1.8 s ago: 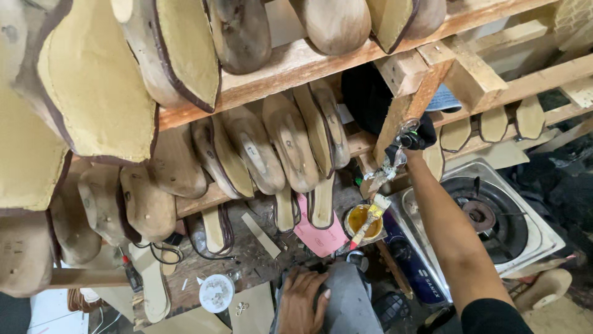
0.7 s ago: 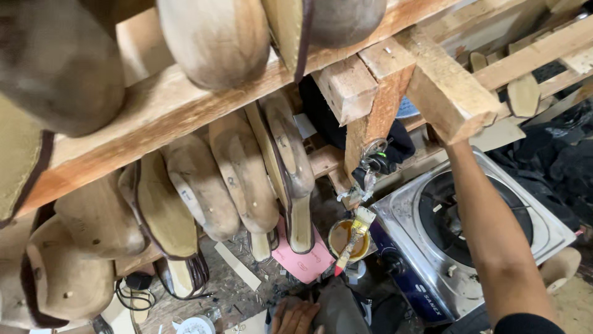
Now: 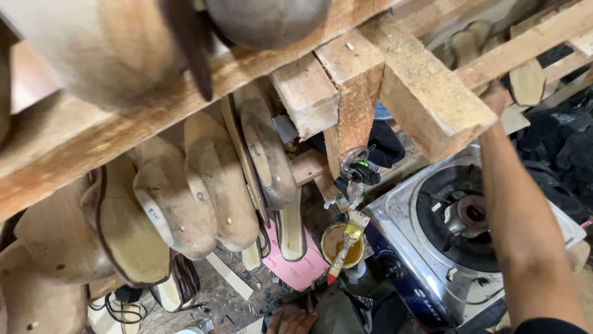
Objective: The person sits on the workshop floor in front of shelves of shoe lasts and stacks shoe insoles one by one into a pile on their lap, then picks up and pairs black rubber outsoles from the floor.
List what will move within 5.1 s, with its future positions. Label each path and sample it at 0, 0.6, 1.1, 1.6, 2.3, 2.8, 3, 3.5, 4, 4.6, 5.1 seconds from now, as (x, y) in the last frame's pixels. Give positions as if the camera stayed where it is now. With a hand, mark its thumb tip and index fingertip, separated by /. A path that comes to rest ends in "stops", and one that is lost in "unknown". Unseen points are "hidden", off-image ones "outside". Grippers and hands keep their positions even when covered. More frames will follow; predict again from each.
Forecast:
small stack of tan insoles with brown edging: (514, 79) (536, 60) (545, 111) (316, 322) outside (262, 211) (255, 172) (260, 168) (253, 185) (260, 193) (258, 199)
left hand: (308, 321)/(312, 313) outside/(312, 331) (321, 320)/(315, 300) (256, 281)/(265, 249) (318, 325)/(294, 284) (261, 223)/(258, 215) (253, 180)/(265, 178) (265, 170)/(262, 168) (262, 191)/(260, 183) (270, 192)/(257, 185) (268, 197)/(253, 189)
right hand: (494, 55)/(489, 48) (518, 57)/(559, 45) (537, 127)/(561, 118) (367, 328)/(363, 283) (361, 314)/(363, 262) (370, 261)/(373, 239) (366, 264)/(367, 245) (345, 238)/(345, 220) (266, 183)/(281, 153) (301, 179)/(315, 146) (295, 185)/(310, 151)

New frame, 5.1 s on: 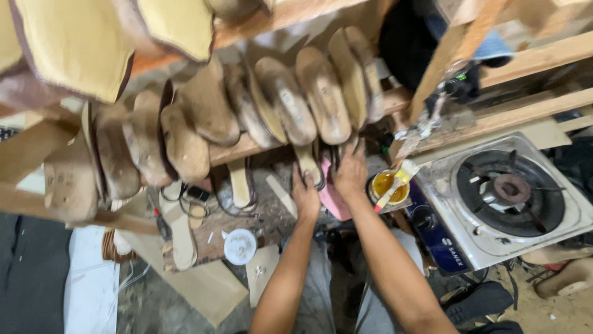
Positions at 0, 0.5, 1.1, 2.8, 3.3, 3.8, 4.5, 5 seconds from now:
small stack of tan insoles with brown edging: (309, 164) (321, 150) stops
thick stack of tan insoles with brown edging: hidden hidden outside hidden hidden hidden (559, 206) (496, 212)
pair of tan insoles with brown edging: outside outside outside outside outside outside (404, 182) (403, 195)
left hand: (307, 172)/(294, 163) (320, 207)/(304, 186) outside outside unknown
right hand: (332, 168)/(353, 140) (354, 222)/(366, 198) (367, 242)/(373, 224) unknown

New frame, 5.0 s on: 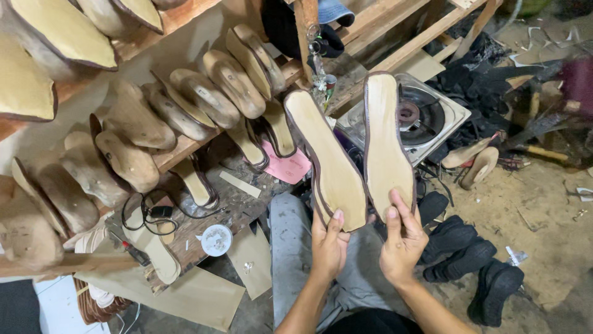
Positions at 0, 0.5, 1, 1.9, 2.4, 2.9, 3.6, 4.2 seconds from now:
thick stack of tan insoles with brown edging: (387, 148) (351, 160) (328, 204) (339, 229) (348, 208) (344, 208) outside outside
tan insole with brown edging: (139, 13) (139, 13) (139, 13) (139, 13) hidden hidden hidden (125, 108)
left hand: (339, 213)/(331, 190) (333, 215)/(327, 191) (324, 240)/(321, 215) (267, 176)/(242, 147) outside outside (155, 22)/outside (121, 163)/(97, 123)
right hand: (386, 211)/(394, 193) (376, 220)/(393, 190) (359, 234)/(359, 198) (344, 273)/(350, 224) (343, 245)/(355, 204) (340, 243)/(349, 203) outside (226, 36)/outside

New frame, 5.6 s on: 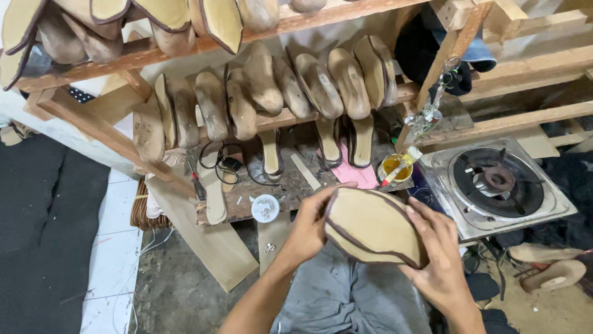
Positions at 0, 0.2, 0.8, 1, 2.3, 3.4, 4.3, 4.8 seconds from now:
thick stack of tan insoles with brown edging: (375, 227) (375, 219) (366, 225) (373, 219) (352, 217) (391, 213) (390, 241) (389, 239)
tan insole with brown edging: (165, 13) (165, 13) (165, 13) (165, 13) (165, 13) (395, 205) hidden hidden
left hand: (344, 199)/(352, 185) (344, 187)/(357, 177) (232, 37)/(223, 29) (234, 53)/(227, 50) (190, 70)/(152, 41) (373, 241)/(366, 208) (363, 271)/(351, 227) (365, 267)/(357, 227)
right hand: (402, 260)/(419, 205) (380, 255)/(398, 200) (376, 259)/(391, 211) (373, 252)/(391, 206) (353, 254)/(371, 208) (379, 257)/(412, 209) (449, 226)/(438, 209) (448, 216)/(466, 184)

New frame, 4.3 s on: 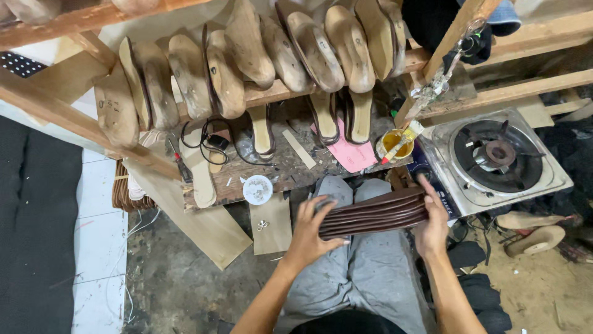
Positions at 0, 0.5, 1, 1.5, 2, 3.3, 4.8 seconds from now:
thick stack of tan insoles with brown edging: (373, 213) (373, 211) (354, 221) (358, 231) stops
tan insole with brown backing: hidden hidden hidden hidden hidden (405, 183) (461, 206)
tan insole with brown backing: outside outside outside outside outside outside (193, 148)
left hand: (347, 243)/(335, 200) (348, 239)/(341, 200) (337, 228)/(333, 207) (80, 101)/(51, 72) outside (301, 235)/(308, 207) (92, 197)/(71, 162)
right hand: (432, 196)/(423, 179) (433, 189)/(454, 155) (391, 193)/(394, 181) (423, 235)/(438, 216) (406, 253)/(423, 236) (406, 250)/(409, 216) (408, 244)/(416, 232)

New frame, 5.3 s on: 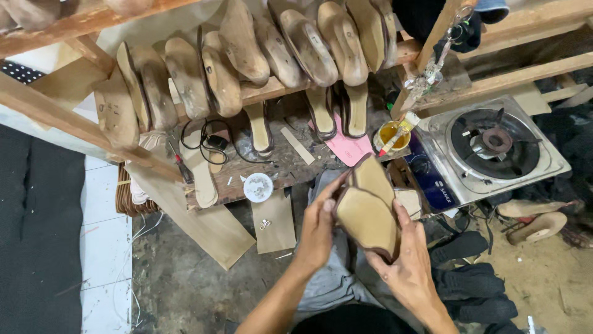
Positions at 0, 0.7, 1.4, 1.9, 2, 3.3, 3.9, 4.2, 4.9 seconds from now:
thick stack of tan insoles with brown edging: (405, 204) (405, 204) (385, 212) (378, 221) (377, 221) (375, 212) (381, 226) (388, 203) (381, 216)
tan insole with brown backing: (371, 190) (403, 219) hidden hidden hidden hidden hidden hidden hidden
left hand: (338, 203)/(349, 176) (365, 234)/(402, 209) (347, 240)/(348, 209) (351, 251)/(351, 204) (356, 255)/(354, 200) (371, 248)/(372, 192) (374, 244)/(356, 192) (361, 238)/(350, 185) (347, 245)/(354, 204)
right hand: (368, 252)/(399, 200) (441, 217)/(461, 189) (430, 202)/(442, 188) (404, 222)/(416, 206) (405, 224)/(417, 209) (482, 207)/(468, 170) (385, 235)/(399, 183) (414, 189)/(420, 162) (444, 208)/(428, 184)

